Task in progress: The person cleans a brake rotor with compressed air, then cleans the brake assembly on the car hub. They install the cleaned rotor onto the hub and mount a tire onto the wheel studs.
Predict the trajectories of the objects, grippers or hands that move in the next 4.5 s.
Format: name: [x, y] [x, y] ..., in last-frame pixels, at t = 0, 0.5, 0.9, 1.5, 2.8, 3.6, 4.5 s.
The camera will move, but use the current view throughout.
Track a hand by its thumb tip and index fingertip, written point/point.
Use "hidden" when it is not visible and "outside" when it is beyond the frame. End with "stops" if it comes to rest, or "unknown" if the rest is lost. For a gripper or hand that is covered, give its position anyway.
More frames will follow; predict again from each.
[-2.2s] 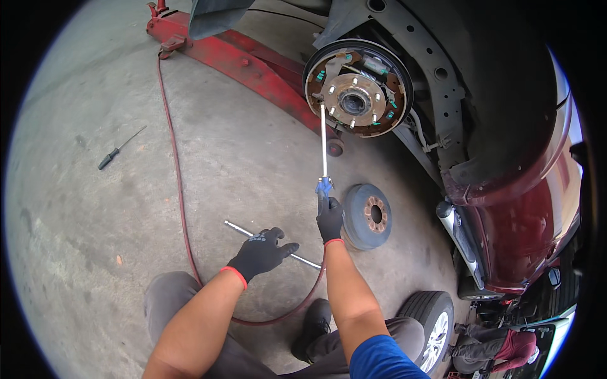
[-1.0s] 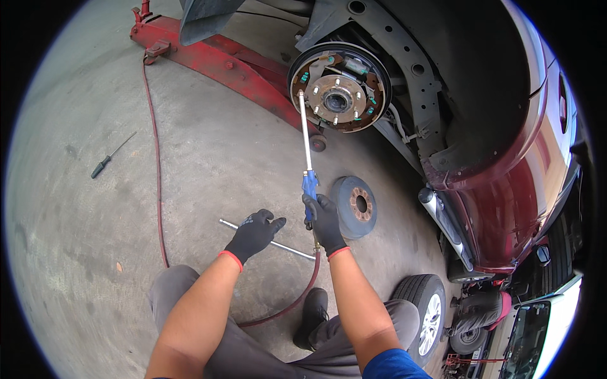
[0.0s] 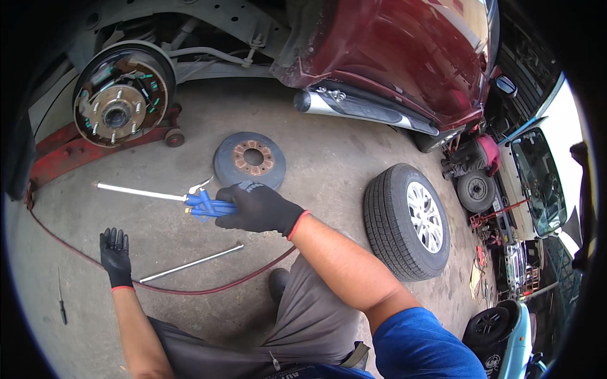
blue air blow gun with long metal nozzle: [196, 202] [215, 185] [250, 141] [298, 146] [205, 213] hidden hidden
red air hose: [166, 291] [188, 243] [180, 196] hidden [108, 286] hidden hidden
left hand: [100, 234]/[108, 227] [76, 194]/[84, 190] [228, 177]/[225, 171] [242, 175]/[241, 169] unknown
right hand: [225, 228]/[225, 206] [238, 196]/[230, 184] [256, 153]/[254, 154] [298, 166]/[308, 157] [214, 242]/[226, 208] unknown

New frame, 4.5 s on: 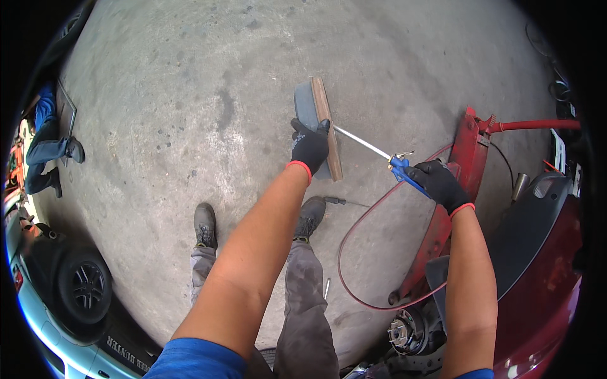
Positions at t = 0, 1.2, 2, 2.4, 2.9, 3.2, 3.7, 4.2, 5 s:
blue air blow gun with long metal nozzle: [399, 167] [383, 179] [372, 152] [387, 146] [401, 201] [384, 177] [400, 215] [390, 278] [359, 330]
gray brake drum with rusty center: [316, 123] [314, 121] [314, 120] [313, 119] [311, 122] [312, 124] [327, 127] [369, 130] [396, 109]
red air hose: [342, 244] [345, 237] [344, 236] [339, 235] [338, 238] [341, 242] [343, 240] [378, 228] [361, 241]
left hand: [326, 122]/[291, 122] [327, 123]/[291, 125] [328, 126]/[290, 126] [326, 125]/[290, 125] [326, 124]/[289, 125] [325, 128]/[290, 126] [340, 140]/[304, 126] [385, 140]/[358, 112] [357, 141]/[332, 112]
right hand: [407, 173]/[413, 178] [391, 183]/[396, 188] [378, 154]/[385, 161] [393, 152]/[404, 166] [406, 208]/[415, 211] [388, 178]/[400, 183] [407, 221]/[412, 222] [392, 289]/[388, 289] [355, 339]/[356, 334]

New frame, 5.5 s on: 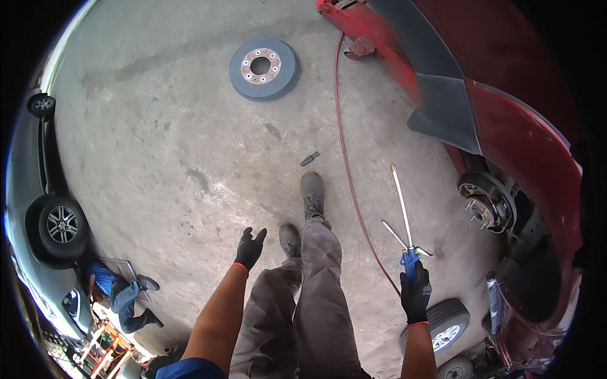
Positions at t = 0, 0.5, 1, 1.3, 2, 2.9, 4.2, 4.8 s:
blue air blow gun with long metal nozzle: [410, 258] [417, 319] [478, 287] [478, 287] [503, 288] [480, 301] [494, 267] [468, 264]
red air hose: [348, 175] [394, 233] [446, 284] [454, 287] [452, 278] [465, 307] [465, 272] [429, 256]
left hand: [263, 232]/[247, 230] [399, 194]/[397, 195] [422, 266]/[411, 261] [419, 273]/[409, 270] [341, 229]/[335, 230] [481, 224]/[498, 215] [477, 198]/[486, 176] [457, 168]/[458, 171]
right hand: [402, 277]/[417, 262] [418, 332]/[428, 316] [469, 300]/[467, 296] [472, 301]/[472, 296] [496, 297]/[498, 291] [472, 312]/[477, 306] [489, 281]/[497, 276] [460, 278]/[470, 274]

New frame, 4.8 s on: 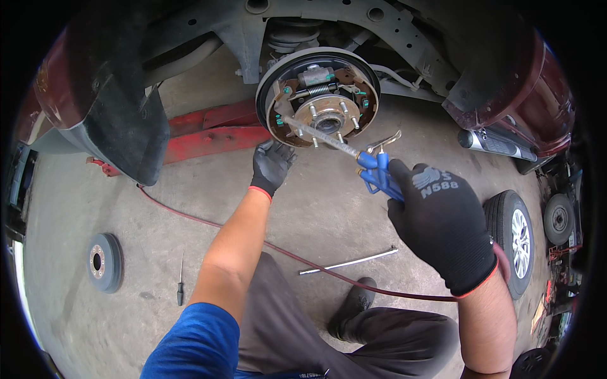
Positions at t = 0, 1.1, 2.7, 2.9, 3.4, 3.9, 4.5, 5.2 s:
blue air blow gun with long metal nozzle: [374, 168] [400, 226] [397, 167] [433, 160] [423, 172] [430, 161] [432, 171] [185, 290]
red air hose: [294, 257] [298, 256] [280, 256] [291, 260] [301, 269] [317, 280] [324, 290] [229, 240]
left hand: [267, 137]/[283, 137] [268, 135]/[287, 139] [324, 160]/[311, 141] [352, 185]/[340, 159] [391, 204]/[401, 151] [414, 160]/[424, 118] [418, 174]/[418, 131] [224, 288]/[214, 290]
right hand: [403, 199]/[401, 169] [407, 244]/[410, 230] [413, 208]/[419, 175] [443, 204]/[453, 173] [431, 223]/[443, 189] [464, 217]/[487, 176] [481, 229]/[492, 200] [449, 261]/[447, 255]

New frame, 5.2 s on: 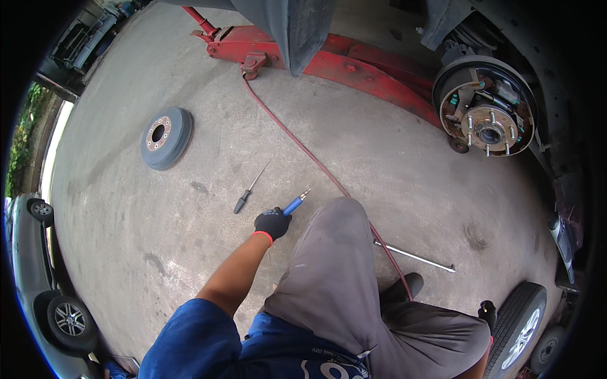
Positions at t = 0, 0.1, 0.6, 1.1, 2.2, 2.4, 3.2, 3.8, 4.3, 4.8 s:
blue air blow gun with long metal nozzle: [289, 208] [280, 217] [318, 268] [318, 268] hidden hidden hidden hidden hidden hidden
black-handled screwdriver: [248, 191] [248, 191] [246, 188] [387, 173] [573, 193] [577, 176] [549, 111] [545, 103] [537, 89] [538, 83]
red air hose: [327, 173] [324, 170] [321, 106] stops
left hand: [294, 218]/[280, 214] [282, 226]/[268, 220] [243, 193]/[236, 197] [358, 162]/[355, 159] [505, 64]/[482, 53] [510, 73]/[484, 55] [515, 80]/[489, 55] stops
right hand: [481, 309]/[483, 304] [470, 314]/[471, 310] [531, 304]/[525, 306] [508, 212]/[508, 195] [568, 215]/[569, 200] unknown

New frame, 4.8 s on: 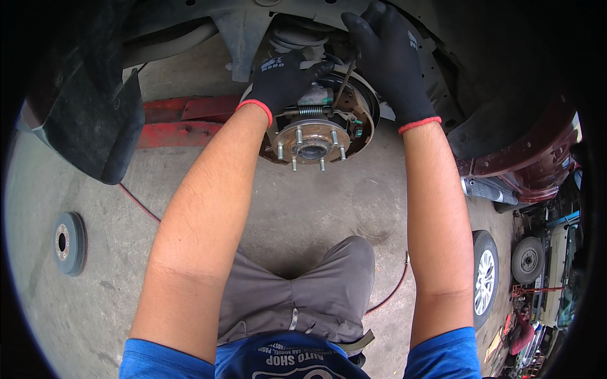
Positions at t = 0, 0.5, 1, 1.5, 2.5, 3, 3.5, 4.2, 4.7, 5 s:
black-handled screwdriver: [356, 59] [362, 69] [355, 67] [354, 59] [352, 58] [355, 64] [354, 66] [356, 77] [347, 61] [349, 55]
right hand: [352, 16]/[370, 22] [368, 51]/[368, 35] [354, 33]/[371, 34] [347, 17]/[368, 17] [342, 18]/[364, 9] [347, 26]/[362, 25] [347, 30]/[365, 29] [352, 39]/[374, 44] [335, 18]/[351, 12] [339, 13]/[358, 5]

